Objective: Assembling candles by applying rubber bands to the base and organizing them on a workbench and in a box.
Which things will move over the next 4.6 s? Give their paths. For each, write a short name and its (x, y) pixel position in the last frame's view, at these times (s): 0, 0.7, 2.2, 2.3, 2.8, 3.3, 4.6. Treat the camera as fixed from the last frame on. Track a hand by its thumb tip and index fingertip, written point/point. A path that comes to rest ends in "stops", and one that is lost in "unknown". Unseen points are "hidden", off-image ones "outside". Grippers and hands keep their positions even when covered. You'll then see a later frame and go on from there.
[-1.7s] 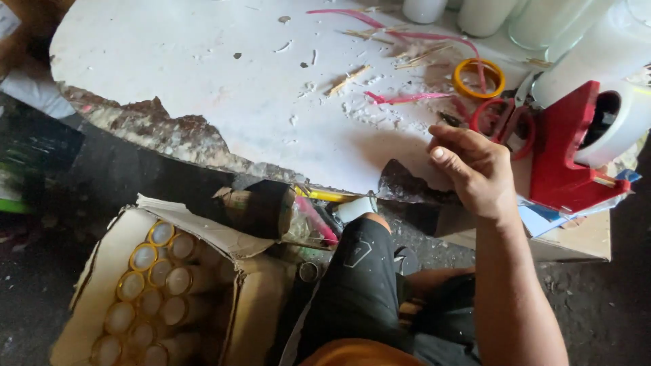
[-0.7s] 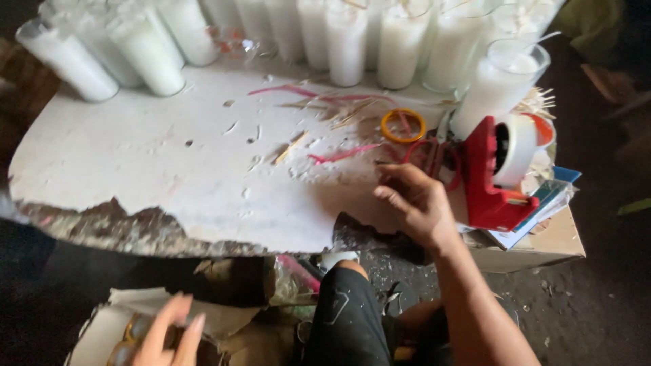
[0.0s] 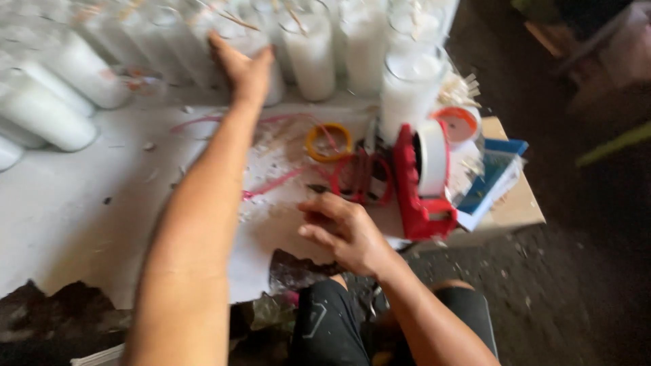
white candle in glass jar: (252, 56) (223, 240) (268, 214) (268, 213) (267, 214) (266, 216) (258, 220)
red-handled scissors: (363, 171) (347, 173) (327, 225) (308, 228) (312, 214) (316, 187) (296, 177)
wooden wick-holder sticks: (237, 20) (216, 196) (269, 184) (270, 183) (256, 177) (224, 121) hidden
left hand: (271, 48)/(210, 32) (248, 249)/(174, 208) (292, 261)/(232, 210) (291, 262)/(237, 213) (288, 261)/(237, 214) (287, 263)/(234, 216) (281, 264)/(222, 213)
right hand: (302, 232)/(298, 211) (353, 175)/(368, 162) (321, 253)/(326, 224) (296, 260)/(284, 214) (300, 238)/(288, 201) (312, 228)/(299, 183) (262, 175)/(300, 184)

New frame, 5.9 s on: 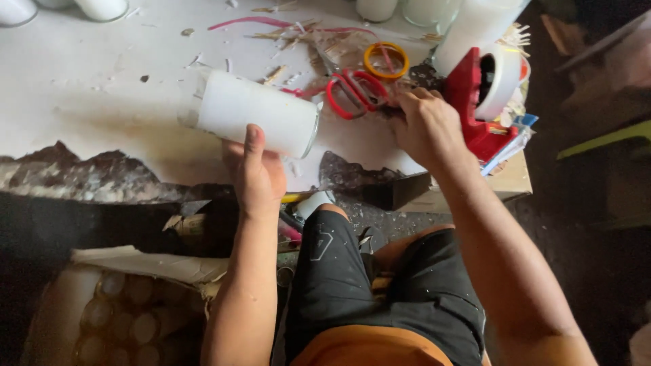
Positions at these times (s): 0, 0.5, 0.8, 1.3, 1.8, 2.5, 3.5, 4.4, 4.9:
white candle in glass jar: (254, 112) (237, 113) (238, 115) (230, 115) (234, 114) (260, 128) (297, 126) (293, 127) (297, 120)
small black pliers: (392, 112) (392, 112) (392, 112) (392, 112) (392, 112) (396, 118) (409, 100) (472, 103) hidden
left hand: (254, 120)/(238, 97) (213, 113)/(237, 94) (212, 111)/(233, 97) (212, 116)/(228, 108) (218, 124)/(227, 113) (274, 135)/(246, 104) (310, 184)/(282, 112) (298, 186)/(289, 113) (308, 172)/(294, 106)
right hand: (391, 121)/(397, 108) (280, 138)/(289, 77) (282, 91)/(283, 93) (288, 141)/(305, 76) (294, 137)/(306, 141) (393, 126)/(405, 109) (432, 92)/(427, 110) (480, 93)/(470, 79) unknown

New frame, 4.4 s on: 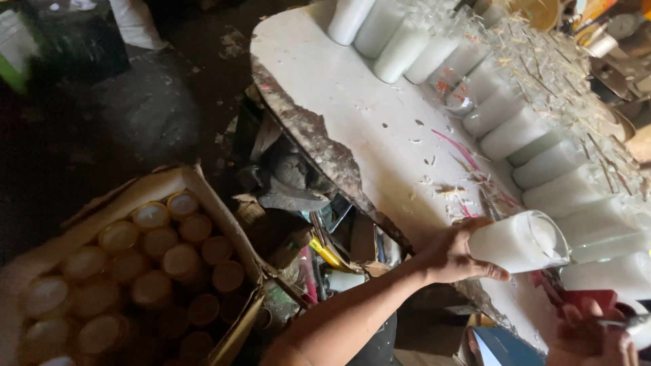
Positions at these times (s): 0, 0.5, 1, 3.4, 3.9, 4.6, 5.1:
white candle in glass jar: (517, 242) (521, 241) (518, 239) (522, 237) (519, 236) (529, 238) outside
small black pliers: (615, 324) hidden hidden hidden hidden hidden outside
left hand: (501, 279)/(502, 228) (516, 277)/(507, 227) (503, 275)/(504, 223) (504, 274)/(504, 228) (501, 270)/(500, 226) (527, 290)/(506, 211) outside

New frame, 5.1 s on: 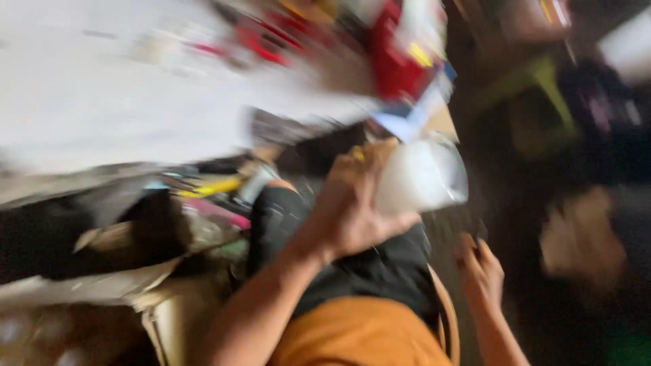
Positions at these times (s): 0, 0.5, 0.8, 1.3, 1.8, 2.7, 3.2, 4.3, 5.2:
white candle in glass jar: (420, 177) (442, 199) (444, 197) (447, 194) stops
small black pliers: (478, 234) (466, 235) (457, 224) (455, 222) (452, 222) (463, 223) (460, 222) stops
left hand: (416, 219)/(399, 145) (439, 226)/(440, 176) (454, 216)/(435, 189) (464, 207)/(436, 190) stops
right hand: (465, 241)/(462, 251) (460, 241)/(457, 235) (453, 228)/(451, 223) (448, 226)/(446, 223) (449, 226)/(445, 230) (456, 227)/(448, 233) (454, 225)/(452, 221) (448, 226)/(449, 238) (449, 221)/(446, 237)

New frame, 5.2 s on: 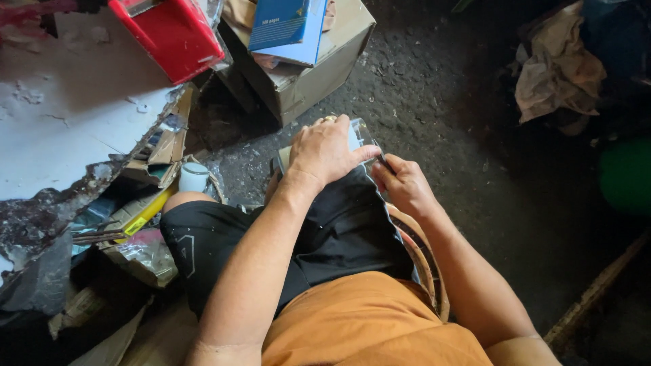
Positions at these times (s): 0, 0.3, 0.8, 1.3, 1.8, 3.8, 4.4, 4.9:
white candle in glass jar: (356, 135) (357, 136) (356, 136) (355, 137) (355, 137) outside outside outside
small black pliers: (382, 160) (383, 160) (385, 157) (385, 160) (386, 158) hidden outside outside
right hand: (375, 164)/(378, 184) (376, 165)/(378, 183) (380, 166)/(379, 177) (380, 168)/(385, 181) (381, 166)/(380, 180) (230, 165)/(212, 151) outside outside

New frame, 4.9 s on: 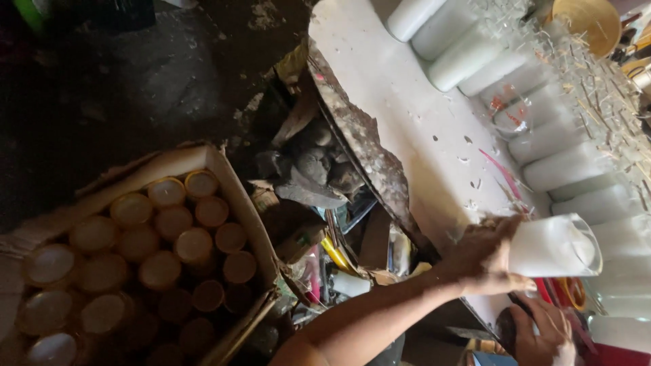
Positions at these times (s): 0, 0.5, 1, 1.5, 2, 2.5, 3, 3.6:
white candle in glass jar: (551, 246) (549, 248) (546, 246) (536, 246) (534, 244) (541, 247) (536, 245) (590, 271)
yellow plastic ring: (573, 292) (576, 289) (579, 287) (582, 285) (570, 290) (610, 282) (624, 284) outside
yellow plastic ring: (569, 293) (574, 291) (579, 289) (583, 287) (567, 292) (572, 271) (552, 267) (552, 267)
long pink plastic strip: (505, 175) (505, 175) (505, 175) (505, 175) (505, 175) (540, 221) (536, 223) (596, 241)
left hand: (527, 292)/(529, 214) (523, 288)/(522, 217) (513, 288)/(523, 222) (531, 292)/(529, 225) (527, 285)/(531, 221) (529, 288)/(536, 228) (525, 288)/(531, 231) outside/(647, 352)
right hand: (516, 305)/(521, 295) (555, 290)/(575, 290) (565, 283)/(569, 293) (582, 301)/(585, 291) (580, 299)/(579, 289) (606, 295)/(614, 277) (634, 296)/(634, 294) outside

